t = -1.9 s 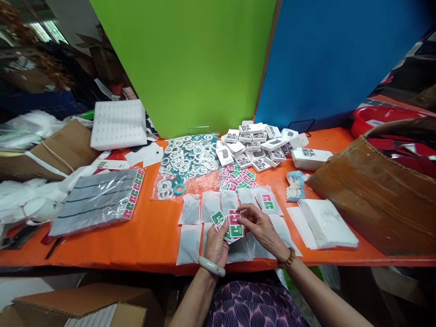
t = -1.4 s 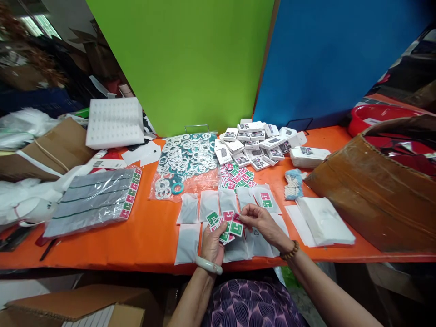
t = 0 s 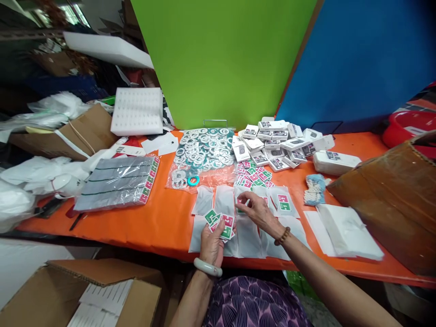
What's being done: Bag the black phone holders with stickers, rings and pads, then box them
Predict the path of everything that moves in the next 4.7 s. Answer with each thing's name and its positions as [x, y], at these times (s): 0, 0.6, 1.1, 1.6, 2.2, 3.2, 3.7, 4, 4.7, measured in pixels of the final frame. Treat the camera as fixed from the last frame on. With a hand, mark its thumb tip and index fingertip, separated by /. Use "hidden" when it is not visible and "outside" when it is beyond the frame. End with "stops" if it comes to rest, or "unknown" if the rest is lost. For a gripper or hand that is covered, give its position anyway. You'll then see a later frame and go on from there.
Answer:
bunch of pink and green stickers: [221, 224] [210, 230] [201, 231] [194, 236] [186, 247] [197, 255] [207, 257] [204, 256] [219, 247]
pink and green sticker: hidden [223, 220] [224, 205] hidden hidden [223, 203] stops
pink and green sticker: hidden hidden hidden [209, 223] [204, 207] stops
pink and green sticker: hidden hidden hidden hidden hidden [208, 248] [227, 235] [227, 236] [226, 232]
left hand: [229, 219]/[224, 216] [217, 222]/[213, 218] [209, 224]/[205, 221] [201, 227]/[198, 224] [192, 239]/[187, 238] [203, 248]/[200, 238] [218, 254]/[210, 242] [213, 254]/[207, 245] [233, 243]/[225, 239]
right hand: [237, 204]/[237, 201] [222, 210]/[225, 213] [221, 199]/[223, 195] [205, 215]/[209, 215] [203, 203]/[203, 200] [203, 247]/[206, 243] [228, 226]/[229, 227] [226, 228]/[225, 232] [250, 226]/[253, 226]

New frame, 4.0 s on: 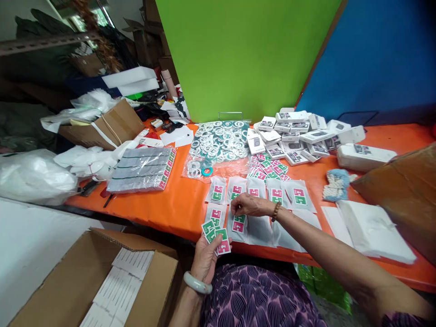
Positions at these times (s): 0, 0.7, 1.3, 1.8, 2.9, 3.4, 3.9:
bunch of pink and green stickers: [217, 236] [231, 230] [254, 228] [263, 226] [280, 225] [290, 206] [273, 163]
pink and green sticker: hidden hidden [256, 229] [285, 222] [283, 227] stops
left hand: [225, 234]/[219, 227] [244, 226]/[237, 224] [265, 220]/[260, 214] [273, 222]/[265, 221] [296, 227]/[284, 231] [291, 221]/[280, 222] [214, 184]/[214, 184]
right hand: [238, 214]/[236, 217] [262, 213]/[265, 213] [260, 231]/[264, 227] [291, 218]/[292, 222] [321, 223]/[322, 221] [292, 200]/[290, 196] [270, 162]/[272, 160]

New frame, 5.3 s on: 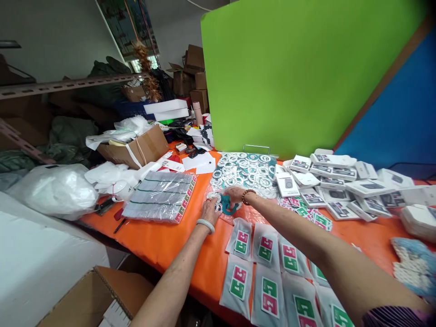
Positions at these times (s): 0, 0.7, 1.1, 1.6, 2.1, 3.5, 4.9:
stack of teal rings: [228, 204] [241, 215] [252, 224] [290, 271] [326, 292] [320, 296] [278, 288]
left hand: [219, 212]/[218, 199] [219, 212]/[221, 201] [233, 201]/[243, 210] [279, 250]/[290, 250] [346, 289]/[330, 278] [340, 289]/[320, 277] [288, 279]/[277, 269]

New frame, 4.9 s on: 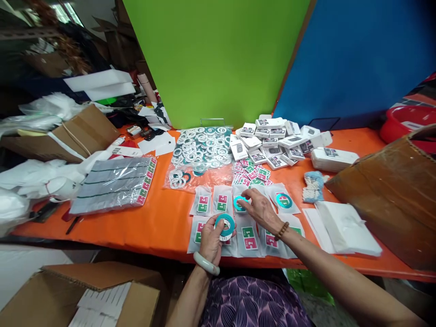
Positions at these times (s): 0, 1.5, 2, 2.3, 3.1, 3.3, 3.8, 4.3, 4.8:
stack of teal rings: [224, 227] [196, 238] [196, 246] [206, 251] [266, 244] [268, 248] [247, 245] hidden hidden
teal ring: hidden hidden [201, 231] [213, 231] [295, 236] [296, 239] stops
white-backed ring: hidden hidden hidden hidden [267, 242] [267, 245] [273, 234] hidden hidden
left hand: [228, 218]/[225, 216] [197, 226]/[197, 228] [197, 233]/[198, 228] [208, 236]/[208, 232] [275, 233]/[266, 238] [277, 236]/[268, 241] [255, 235]/[249, 237] [243, 235]/[240, 232] [184, 193]/[185, 191]
right hand: [239, 202]/[241, 200] [201, 203]/[208, 202] [195, 224]/[202, 225] [209, 224]/[216, 228] [293, 231]/[292, 231] [274, 242]/[274, 243] [276, 232]/[278, 232] [250, 238]/[253, 236] [252, 235]/[251, 236]

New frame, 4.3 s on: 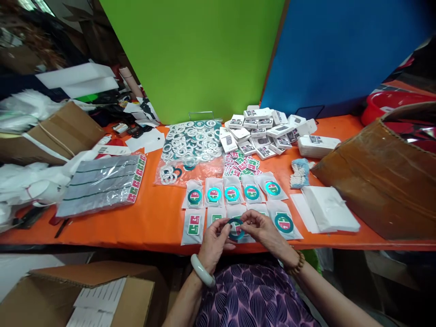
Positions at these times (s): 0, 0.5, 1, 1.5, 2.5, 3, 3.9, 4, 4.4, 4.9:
teal ring: hidden hidden hidden hidden [178, 186] [190, 214] [194, 229] [194, 229] [193, 228] [193, 225]
white-backed ring: hidden hidden hidden hidden hidden [194, 213] [216, 227] stops
left hand: [232, 223]/[230, 221] [174, 189]/[175, 187] [176, 176]/[172, 175] [170, 177]/[166, 178] [177, 185]/[172, 188] [191, 213]/[188, 209] [193, 223]/[192, 226] [192, 224]/[191, 226] [188, 225]/[189, 222] [188, 226]/[190, 224]
right hand: [239, 226]/[242, 224] [242, 224]/[241, 224] [241, 223]/[241, 223] [241, 222]/[241, 222] [223, 205]/[224, 207] [195, 208]/[202, 208] [219, 221]/[217, 221] [219, 221]/[217, 220] [219, 222]/[218, 220] [220, 232]/[217, 225]

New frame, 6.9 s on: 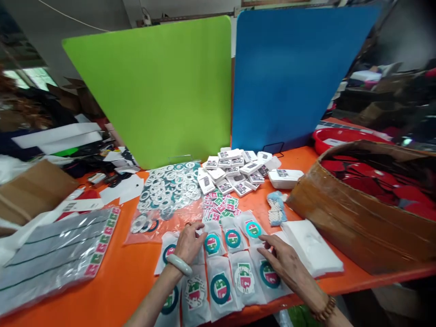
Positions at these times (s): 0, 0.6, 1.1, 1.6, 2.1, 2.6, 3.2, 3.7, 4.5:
bunch of red pads: hidden hidden hidden hidden hidden [394, 177] [394, 190] [381, 155] [270, 290]
bunch of red pads: hidden hidden hidden hidden [432, 197] [431, 192] outside outside [284, 278]
left hand: [205, 232]/[205, 227] [282, 193]/[279, 192] [362, 163]/[361, 163] [366, 192]/[369, 177] [362, 195]/[372, 191] [388, 189]/[390, 187] [375, 200]/[382, 201] [394, 148]/[384, 145] [261, 253]/[280, 256]

